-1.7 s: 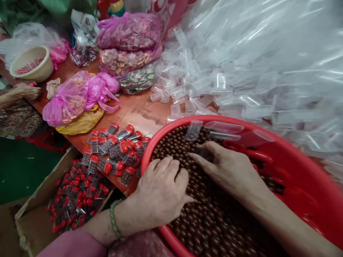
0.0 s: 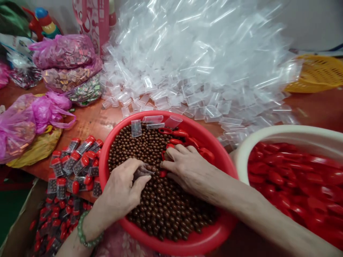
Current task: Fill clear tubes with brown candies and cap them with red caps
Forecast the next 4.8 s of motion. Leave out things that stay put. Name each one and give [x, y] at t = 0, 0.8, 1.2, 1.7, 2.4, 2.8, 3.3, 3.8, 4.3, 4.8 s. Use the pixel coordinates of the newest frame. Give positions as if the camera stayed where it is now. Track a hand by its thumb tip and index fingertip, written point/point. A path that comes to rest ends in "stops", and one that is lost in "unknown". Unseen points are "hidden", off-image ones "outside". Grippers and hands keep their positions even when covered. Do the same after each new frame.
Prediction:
clear plastic tube: [143, 173] [136, 173] [133, 170] [129, 166] [126, 167] [131, 167] [145, 189] [142, 185] [141, 181] [145, 183]
red plastic cap: [163, 171] [144, 154] [148, 153] [149, 151] [142, 181] [146, 181] [153, 180] [156, 172] [164, 168] [162, 173]
left hand: [147, 176]/[148, 174] [150, 182]/[148, 169] [144, 177]/[144, 168] [140, 175]/[139, 167] [141, 171]/[135, 165] [145, 172]/[140, 169] [169, 207]/[148, 189] [164, 195]/[148, 186] [159, 188]/[148, 180] [162, 190]/[152, 178]
right hand: [167, 168]/[164, 172] [151, 156]/[146, 150] [142, 159]/[143, 152] [149, 154]/[150, 145] [139, 188]/[137, 176] [147, 181]/[143, 167] [151, 175]/[152, 162] [158, 163]/[161, 148] [157, 159]/[158, 147] [160, 165]/[156, 157]

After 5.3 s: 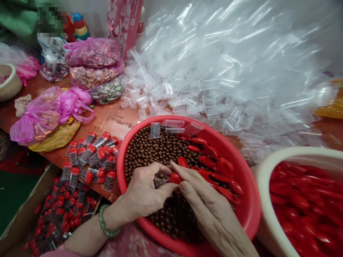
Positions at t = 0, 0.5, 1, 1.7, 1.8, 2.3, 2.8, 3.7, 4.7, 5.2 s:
clear plastic tube: [161, 181] [164, 183] [159, 179] [159, 179] [157, 176] [165, 174] [165, 172] [161, 174] [173, 186] [101, 159]
red plastic cap: [176, 177] [175, 176] [186, 169] [159, 172] [158, 169] [168, 160] [169, 162] [164, 164] [174, 174] [101, 153]
left hand: [177, 186]/[173, 177] [190, 206]/[176, 166] [183, 196]/[169, 158] [180, 195]/[171, 158] [179, 186]/[174, 161] [163, 165]/[174, 170] [172, 172]/[175, 177] [168, 172]/[174, 173] [177, 186]/[179, 189] [103, 165]/[100, 148]
right hand: [176, 180]/[167, 165] [178, 178]/[171, 173] [187, 176]/[182, 168] [157, 185]/[159, 171] [148, 200]/[156, 165] [156, 180]/[167, 152] [172, 163]/[170, 159] [154, 178]/[159, 158] [165, 189]/[171, 165] [191, 170]/[188, 149]

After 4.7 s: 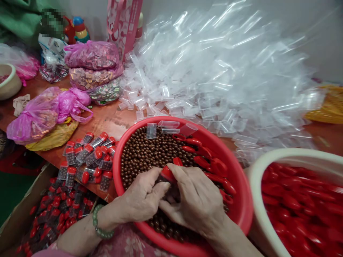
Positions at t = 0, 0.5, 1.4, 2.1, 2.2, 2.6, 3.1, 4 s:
clear plastic tube: [167, 185] [98, 159] hidden hidden hidden hidden hidden hidden
red plastic cap: [168, 173] [98, 152] hidden hidden hidden hidden hidden hidden
clear plastic tube: [152, 131] [152, 131] hidden [156, 145] [157, 147] [162, 154] [170, 167] [171, 165]
red plastic cap: hidden [178, 170] [178, 170] [180, 175] [178, 174] [179, 174] [196, 166] [194, 169]
left hand: [171, 185]/[173, 188] [99, 164]/[97, 148] [158, 141]/[161, 141] [147, 143]/[148, 144] [148, 144]/[146, 146] [156, 162]/[153, 166] [171, 179]/[181, 177] [181, 180]/[183, 171]
right hand: [160, 188]/[165, 164] [186, 170]/[182, 150] [180, 155]/[178, 157] [174, 167]/[177, 169] [173, 167]/[176, 169] [175, 166]/[173, 165] [193, 158]/[188, 153] [196, 173]/[202, 165]

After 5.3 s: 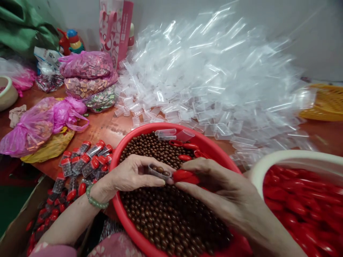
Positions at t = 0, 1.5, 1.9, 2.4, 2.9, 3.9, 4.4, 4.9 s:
clear plastic tube: [159, 172] [166, 189] [166, 190] [164, 185] [158, 178] [155, 178] [155, 177] [153, 171]
red plastic cap: [185, 177] [195, 176] [192, 178] [180, 177] [188, 177] [180, 176] [170, 171] [174, 169]
left hand: [172, 188]/[174, 181] [177, 197]/[181, 191] [175, 199]/[181, 192] [175, 199]/[184, 190] [169, 190]/[173, 184] [166, 187]/[172, 182] [164, 186]/[165, 180] [162, 179]/[164, 177]
right hand: [178, 181]/[180, 176] [195, 178]/[194, 168] [189, 178]/[190, 170] [178, 179]/[184, 173] [186, 185]/[188, 175] [180, 184]/[175, 180] [170, 176]/[172, 169] [169, 174]/[174, 165]

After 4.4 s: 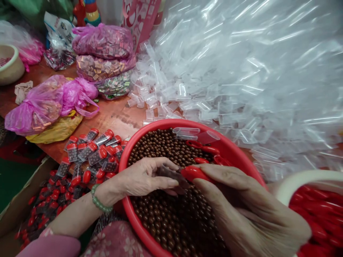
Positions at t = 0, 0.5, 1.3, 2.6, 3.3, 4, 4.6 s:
clear plastic tube: [173, 177] [171, 170] [171, 174] [169, 178] hidden hidden hidden
red plastic cap: [195, 174] [202, 173] [177, 168] [172, 166] hidden hidden hidden
clear plastic tube: [186, 131] [186, 131] [186, 131] [186, 131] [185, 130] [167, 163] [179, 155]
left hand: [184, 188]/[185, 182] [181, 181]/[184, 178] [179, 184]/[182, 180] [187, 173]/[179, 189] [102, 152]/[104, 161] [153, 172]/[154, 164] [151, 172]/[153, 158]
right hand: [195, 179]/[201, 172] [196, 177]/[206, 169] [178, 172]/[181, 168] [158, 179]/[170, 161] [188, 143]/[183, 133] [173, 166]/[171, 169] [167, 162]/[165, 150]

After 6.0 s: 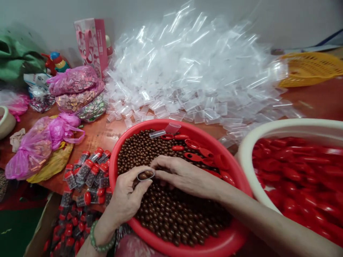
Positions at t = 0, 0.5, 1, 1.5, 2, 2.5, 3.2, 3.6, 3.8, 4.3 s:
clear plastic tube: [145, 177] [155, 185] [157, 187] [138, 172] [146, 181] [152, 187] [157, 193] [156, 189] [154, 190] [155, 193]
red plastic cap: hidden hidden hidden [210, 174] [186, 167] [171, 184] [174, 197] [170, 192] [170, 194] [159, 184]
left hand: [148, 177]/[153, 169] [161, 188]/[168, 181] [160, 191]/[166, 190] [147, 172]/[148, 169] [162, 185]/[158, 179] [179, 197]/[162, 188] [176, 204]/[166, 195] [170, 198]/[164, 191] [168, 199]/[164, 192] [169, 203]/[173, 193]
right hand: [151, 171]/[150, 174] [163, 188]/[156, 186] [159, 192]/[174, 194] [204, 173]/[199, 172] [186, 170]/[181, 161] [172, 178]/[169, 179] [176, 189]/[164, 176] [173, 197]/[166, 185] [175, 197]/[169, 188] [164, 188]/[153, 183]

